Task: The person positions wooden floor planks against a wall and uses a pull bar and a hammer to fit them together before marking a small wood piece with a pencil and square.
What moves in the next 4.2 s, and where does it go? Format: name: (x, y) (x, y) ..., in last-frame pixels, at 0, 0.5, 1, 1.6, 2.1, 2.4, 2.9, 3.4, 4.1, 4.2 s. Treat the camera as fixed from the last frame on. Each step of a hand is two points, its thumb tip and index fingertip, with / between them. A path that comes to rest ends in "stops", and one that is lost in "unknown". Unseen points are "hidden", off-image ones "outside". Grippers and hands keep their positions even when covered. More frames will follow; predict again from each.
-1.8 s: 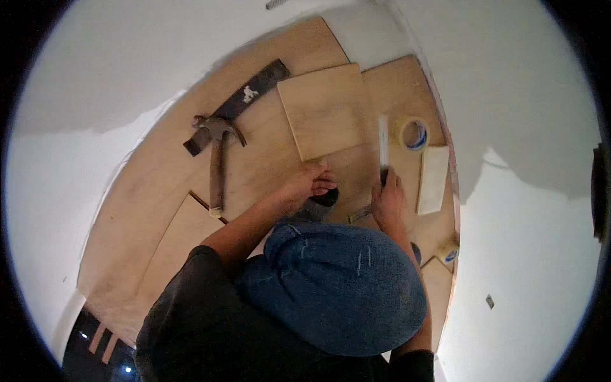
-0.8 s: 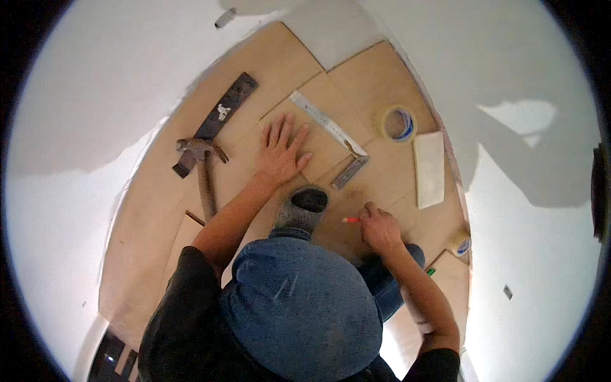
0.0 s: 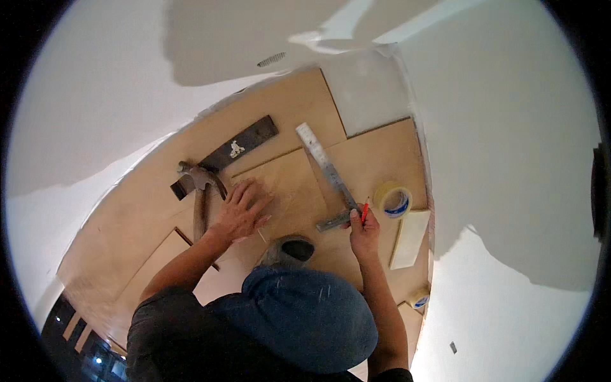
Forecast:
metal try square: (332, 175) (335, 125) (336, 120) (338, 119) (339, 115) (330, 122) stops
red carpenter pencil: (365, 212) (360, 165) (356, 168) (357, 165) (365, 172) (368, 172) (359, 180) stops
left hand: (268, 214)/(271, 192) (318, 87)/(307, 70) (324, 85)/(309, 72) (321, 84)/(307, 71) (322, 82)/(305, 67) (319, 82)/(302, 68) stops
right hand: (352, 209)/(350, 207) (350, 161)/(350, 157) (348, 164)/(356, 163) (352, 162)/(361, 159) (355, 155)/(355, 148) (357, 157)/(355, 148) (345, 154)/(352, 153) stops

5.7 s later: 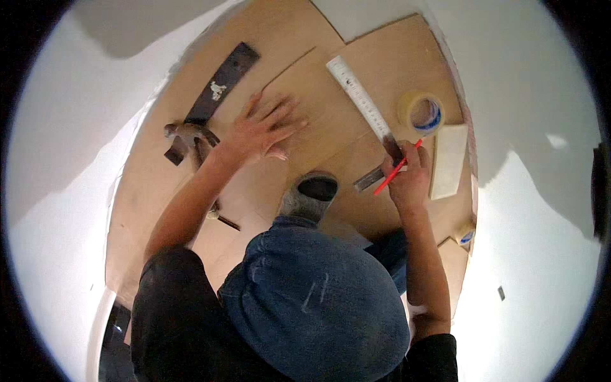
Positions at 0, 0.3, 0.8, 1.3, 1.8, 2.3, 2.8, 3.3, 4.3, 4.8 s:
metal try square: (372, 116) (358, 120) (344, 133) (342, 125) (333, 121) stops
red carpenter pencil: (396, 169) (397, 162) (364, 158) (368, 157) (360, 154) stops
left hand: (279, 159)/(304, 123) (312, 127)/(325, 107) (301, 127)/(324, 112) (302, 130)/(321, 112) (296, 125)/(313, 110) (298, 123)/(315, 108) unknown
right hand: (389, 156)/(400, 140) (381, 166)/(391, 151) (358, 153)/(366, 138) (362, 151)/(371, 139) (353, 151)/(361, 138) stops

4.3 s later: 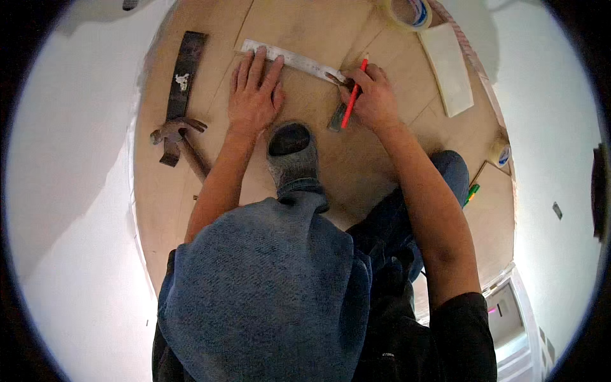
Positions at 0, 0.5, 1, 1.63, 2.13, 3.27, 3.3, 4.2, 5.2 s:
metal try square: (307, 65) (308, 66) (307, 65) (316, 71) (315, 70) (316, 71) (317, 70) (332, 77) (345, 64)
red carpenter pencil: (354, 93) (353, 92) (353, 91) (332, 37) (270, 14) (348, 1) (362, 8) (360, 97) (355, 69)
left hand: (276, 85)/(281, 58) (275, 84)/(280, 57) (275, 84)/(279, 58) (289, 92)/(291, 61) (290, 94)/(293, 61) (292, 95)/(294, 63) (291, 96)/(294, 63) (277, 65)/(270, 39) (254, 78)/(247, 64)
right hand: (344, 89)/(347, 74) (342, 89)/(347, 73) (343, 89)/(347, 73) (298, 43)/(297, 39) (248, 36)/(262, 38) (312, 4)/(314, 13) (330, 14)/(333, 24) (353, 108)/(373, 106) (329, 69)/(338, 45)

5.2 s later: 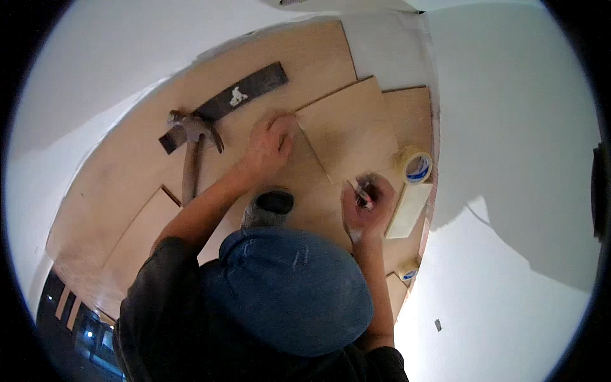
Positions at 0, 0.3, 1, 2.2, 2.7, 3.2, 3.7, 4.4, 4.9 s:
metal try square: (361, 191) (337, 115) (334, 108) (339, 105) (338, 107) (338, 107) (338, 106) (331, 109) (336, 109)
red carpenter pencil: (365, 199) (298, 142) (321, 159) (326, 153) (326, 156) (326, 156) (332, 153) (359, 102) (333, 101)
left hand: (287, 137)/(291, 122) (272, 136)/(275, 124) (275, 145)/(286, 130) (307, 160)/(316, 145) (308, 160)/(320, 144) (310, 160)/(320, 143) (316, 157)/(323, 138) (319, 156)/(331, 131) (317, 158)/(326, 138)
right hand: (349, 186)/(366, 175) (303, 160)/(315, 140) (310, 167)/(325, 156) (312, 166)/(329, 164) (309, 167)/(328, 166) (311, 167)/(329, 167) (315, 168)/(329, 164) (344, 108)/(340, 111) (315, 107)/(318, 108)

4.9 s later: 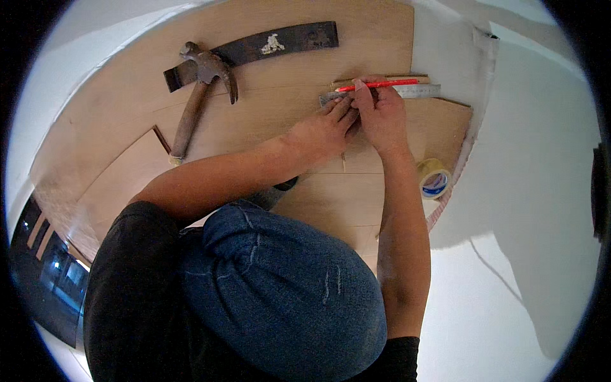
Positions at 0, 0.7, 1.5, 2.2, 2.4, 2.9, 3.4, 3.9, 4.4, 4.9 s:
metal try square: (374, 94) (370, 91) (350, 175) (339, 192) stops
red carpenter pencil: (377, 84) (455, 88) (393, 207) (423, 136) (440, 123) (445, 114) (444, 112) (441, 111) stops
small rectangular wood plank piece: (384, 122) (384, 122) (384, 122) (424, 78) (438, 63) (448, 55) stops
left hand: (338, 139)/(353, 120) (336, 132)/(362, 114) (323, 154)/(331, 135) (401, 38)/(394, 26) (414, 20)/(412, 14) (421, 10)/(419, 8) (419, 13)/(416, 11) (416, 7)/(420, 7) (412, 8)/(413, 2) (412, 15)/(414, 5)
right hand: (357, 85)/(357, 86) (432, 80)/(434, 82) (384, 205)/(389, 196) (411, 125)/(402, 126) (429, 109)/(421, 110) (433, 100)/(424, 103) (429, 100)/(419, 107) (427, 99)/(418, 107) (427, 100)/(417, 109) (427, 103)/(418, 113)

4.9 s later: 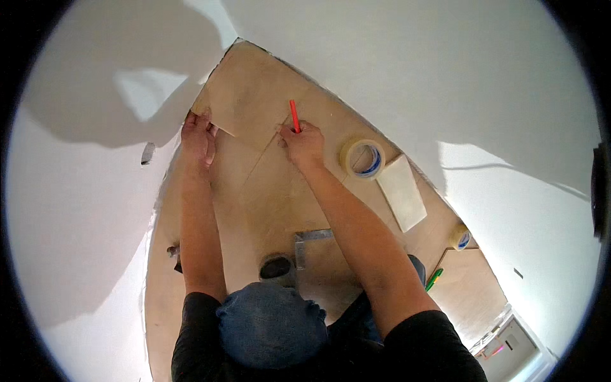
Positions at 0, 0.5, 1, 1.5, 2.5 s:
red carpenter pencil: (295, 117) (296, 120) (298, 121) (310, 116) hidden
small rectangular wood plank piece: (246, 93) (247, 97) (249, 97) (261, 106) (289, 158)
left hand: (206, 110)/(204, 100) (209, 113)/(208, 105) (212, 115)/(210, 108) (219, 109)/(219, 102) (237, 167)/(241, 166)
right hand: (278, 127)/(286, 138) (282, 131)/(288, 140) (284, 133)/(289, 142) (292, 127)/(296, 134) (422, 298)/(423, 290)

